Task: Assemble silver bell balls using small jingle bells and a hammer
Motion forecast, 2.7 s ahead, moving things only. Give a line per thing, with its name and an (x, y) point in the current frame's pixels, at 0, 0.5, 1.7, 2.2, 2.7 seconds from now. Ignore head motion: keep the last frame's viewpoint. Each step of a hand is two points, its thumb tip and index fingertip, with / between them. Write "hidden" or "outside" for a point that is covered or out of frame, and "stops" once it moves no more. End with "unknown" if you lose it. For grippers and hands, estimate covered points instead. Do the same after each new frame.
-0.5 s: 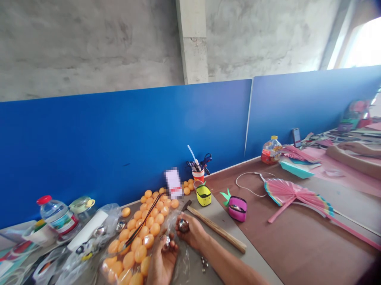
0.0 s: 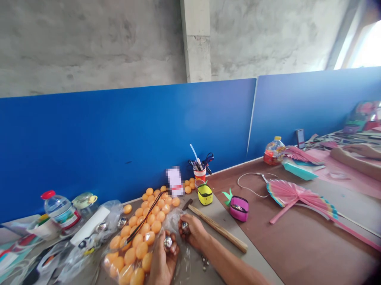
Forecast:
silver bell ball shell: (185, 226) (184, 228) hidden hidden (187, 219)
left hand: (169, 228)/(167, 234) (171, 230)/(168, 234) (166, 230)/(168, 222) (172, 231)/(173, 222) (172, 231)/(171, 234)
right hand: (178, 215)/(180, 223) (177, 217)/(180, 223) (166, 245)/(160, 229) (164, 247)/(160, 227) (179, 215)/(181, 222)

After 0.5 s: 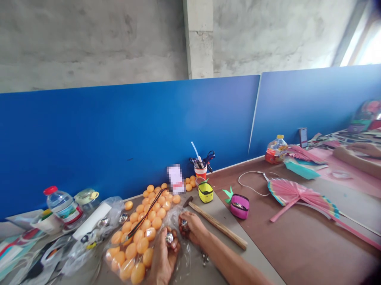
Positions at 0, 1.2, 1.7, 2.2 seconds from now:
silver bell ball shell: (185, 225) hidden hidden (188, 216)
left hand: (172, 227)/(169, 230) (167, 226)/(169, 219) (172, 228)/(174, 218) (172, 227)/(172, 231)
right hand: (178, 214)/(181, 220) (167, 241)/(160, 225) (165, 243)/(161, 223) (179, 212)/(181, 219)

